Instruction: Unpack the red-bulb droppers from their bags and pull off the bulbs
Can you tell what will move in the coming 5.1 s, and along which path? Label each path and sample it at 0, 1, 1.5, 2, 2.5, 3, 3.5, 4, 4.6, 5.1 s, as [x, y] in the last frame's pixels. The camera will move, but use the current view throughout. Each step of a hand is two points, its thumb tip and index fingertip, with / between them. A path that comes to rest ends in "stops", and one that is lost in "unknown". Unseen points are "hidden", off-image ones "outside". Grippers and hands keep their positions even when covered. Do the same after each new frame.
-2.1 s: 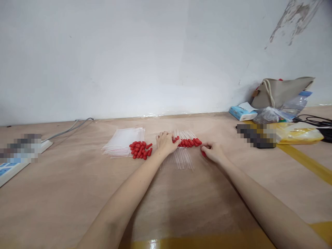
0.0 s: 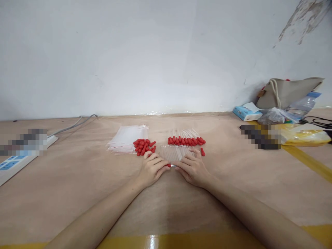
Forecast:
red dropper bulb: [168, 165] [159, 161] [148, 138] [147, 145] hidden hidden hidden hidden hidden hidden
clear dropper tube: [175, 166] [186, 156] [185, 157] hidden hidden hidden hidden hidden hidden hidden
red dropper bulb: hidden hidden hidden hidden [170, 140] [165, 143] [170, 165] [170, 170] [154, 150] [143, 136]
clear dropper tube: hidden hidden hidden hidden hidden [174, 133] [180, 164] [178, 170] [196, 150] [193, 156]
left hand: [169, 167]/[170, 162] [159, 163]/[163, 162] [147, 139]/[147, 134] [154, 144]/[150, 146] [174, 143]/[168, 142] [165, 147]/[163, 147] [167, 167]/[168, 164] [169, 170]/[168, 172] [151, 153]/[155, 147] [144, 138]/[142, 137]
right hand: [178, 167]/[174, 165] [190, 158]/[182, 154] [185, 153]/[181, 151] [177, 160]/[180, 155] [192, 149]/[193, 150] [194, 148]/[195, 143] [179, 165]/[175, 162] [178, 169]/[175, 168] [197, 148]/[192, 144] [194, 157]/[189, 152]

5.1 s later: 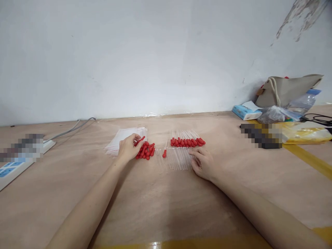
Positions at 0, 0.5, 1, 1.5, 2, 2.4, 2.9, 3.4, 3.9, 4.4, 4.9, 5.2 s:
red dropper bulb: [142, 139] [141, 147] hidden hidden hidden hidden hidden hidden hidden hidden hidden hidden
red dropper bulb: [164, 154] [164, 154] [165, 152] [160, 152] [163, 161] [168, 168] [170, 171] [162, 159] [170, 160] [208, 145] [203, 151] [202, 150]
clear dropper tube: [167, 141] [167, 141] [167, 141] [167, 141] [173, 149] [178, 167] [177, 171] [185, 159] hidden hidden hidden hidden
left hand: [143, 141]/[141, 139] [150, 148]/[145, 147] [170, 154]/[162, 154] [160, 153]/[157, 156] [163, 162]/[161, 164] [170, 170]/[170, 167] [167, 170]/[168, 171] [158, 162]/[163, 155] [167, 165]/[169, 160] [185, 173]/[185, 155] [172, 143]/[170, 143] [176, 139]/[171, 143]
right hand: [194, 159]/[188, 154] [196, 152]/[194, 153] [202, 148]/[206, 156] [202, 151]/[202, 151] [197, 150]/[197, 145] [181, 167]/[178, 164] [185, 169]/[179, 168] [187, 155]/[184, 155] [178, 161]/[177, 154] [205, 145]/[207, 147] [201, 157]/[211, 161] [199, 161]/[206, 166]

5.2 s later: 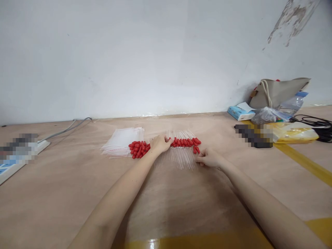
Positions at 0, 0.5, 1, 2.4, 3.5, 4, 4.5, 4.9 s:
red dropper bulb: [168, 140] [165, 136] [164, 163] [129, 135] hidden hidden hidden hidden
clear dropper tube: hidden [168, 127] [176, 162] [192, 158] hidden hidden hidden hidden
red dropper bulb: hidden hidden hidden hidden [172, 140] [160, 160] [166, 165] [165, 168]
clear dropper tube: hidden hidden hidden hidden hidden [174, 158] [173, 165] [172, 168]
left hand: [173, 139]/[167, 143] [165, 138]/[163, 141] [163, 165]/[161, 164] [128, 138]/[129, 132] [175, 141]/[170, 142] [159, 161]/[158, 160] [168, 167]/[169, 163] [167, 168]/[166, 169]
right hand: [195, 160]/[202, 165] [195, 147]/[195, 150] [179, 163]/[176, 159] [193, 154]/[189, 152] [200, 144]/[200, 153] [182, 162]/[178, 149] [177, 164]/[170, 161] [179, 167]/[171, 167]

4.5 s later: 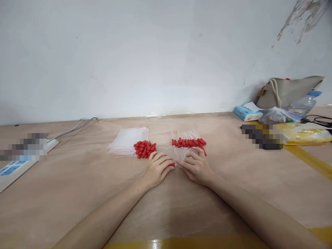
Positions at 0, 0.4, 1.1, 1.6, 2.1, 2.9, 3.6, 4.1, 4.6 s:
red dropper bulb: [172, 165] [171, 168] [144, 135] [147, 138] [159, 137] [157, 132] stops
clear dropper tube: [178, 165] [177, 168] [186, 157] hidden hidden hidden hidden hidden hidden
red dropper bulb: hidden hidden hidden hidden [173, 142] [161, 139] [170, 167] [169, 169] [141, 134]
clear dropper tube: hidden hidden hidden hidden hidden [168, 128] [178, 167] [176, 170] [187, 157]
left hand: [173, 167]/[174, 163] [172, 168]/[171, 169] [144, 137]/[145, 131] [154, 137]/[153, 140] [165, 138]/[163, 140] [163, 138]/[162, 141] [170, 168]/[170, 166] [167, 169]/[166, 171] [139, 135]/[141, 132]
right hand: [182, 165]/[175, 161] [184, 167]/[176, 167] [187, 152]/[184, 151] [176, 163]/[178, 155] [189, 153]/[190, 151] [192, 152]/[191, 151] [180, 168]/[178, 167] [184, 169]/[179, 168] [187, 153]/[182, 150]

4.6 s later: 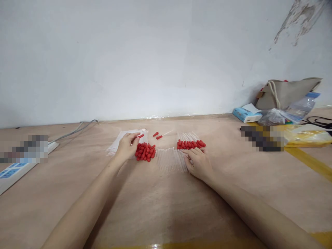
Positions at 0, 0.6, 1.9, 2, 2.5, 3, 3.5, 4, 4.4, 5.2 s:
red dropper bulb: [156, 134] [156, 134] [156, 134] [156, 134] [156, 134] [156, 134] [156, 134] [156, 134] [157, 134] [151, 140]
red dropper bulb: [159, 137] [159, 137] [168, 169] [168, 169] [168, 173] [140, 139] [142, 142] [140, 142] hidden hidden
clear dropper tube: [168, 133] [168, 133] [176, 168] [176, 169] [175, 173] [196, 157] [192, 161] hidden hidden hidden
right hand: [187, 155]/[182, 152] [176, 168]/[178, 158] [181, 169]/[178, 167] [181, 170]/[177, 168] [187, 171]/[179, 173] [198, 153]/[195, 152] [194, 157]/[192, 156] [191, 180]/[185, 155] [195, 175]/[187, 153] [196, 146]/[197, 144]

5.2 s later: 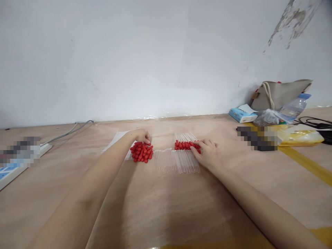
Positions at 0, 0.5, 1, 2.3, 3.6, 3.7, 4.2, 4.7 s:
red dropper bulb: [198, 146] [195, 144] [182, 165] [205, 149] [201, 154] [201, 154] hidden hidden
clear dropper tube: hidden hidden [173, 165] [156, 159] [155, 164] hidden hidden hidden
red dropper bulb: hidden hidden hidden hidden [198, 143] [198, 140] [176, 168] [176, 175]
clear dropper tube: hidden hidden hidden hidden hidden [191, 135] [166, 169] [167, 175]
left hand: [150, 144]/[149, 144] [150, 137]/[149, 139] [168, 167]/[172, 159] [153, 163]/[161, 154] [158, 172]/[158, 162] [158, 171]/[158, 162] [161, 171]/[164, 166] [164, 174]/[164, 175]
right hand: [193, 146]/[194, 144] [192, 140]/[194, 145] [185, 164]/[184, 165] [203, 151]/[202, 148] [199, 141]/[199, 143] [199, 140]/[199, 142] [182, 169]/[178, 168] [178, 175]/[178, 176]

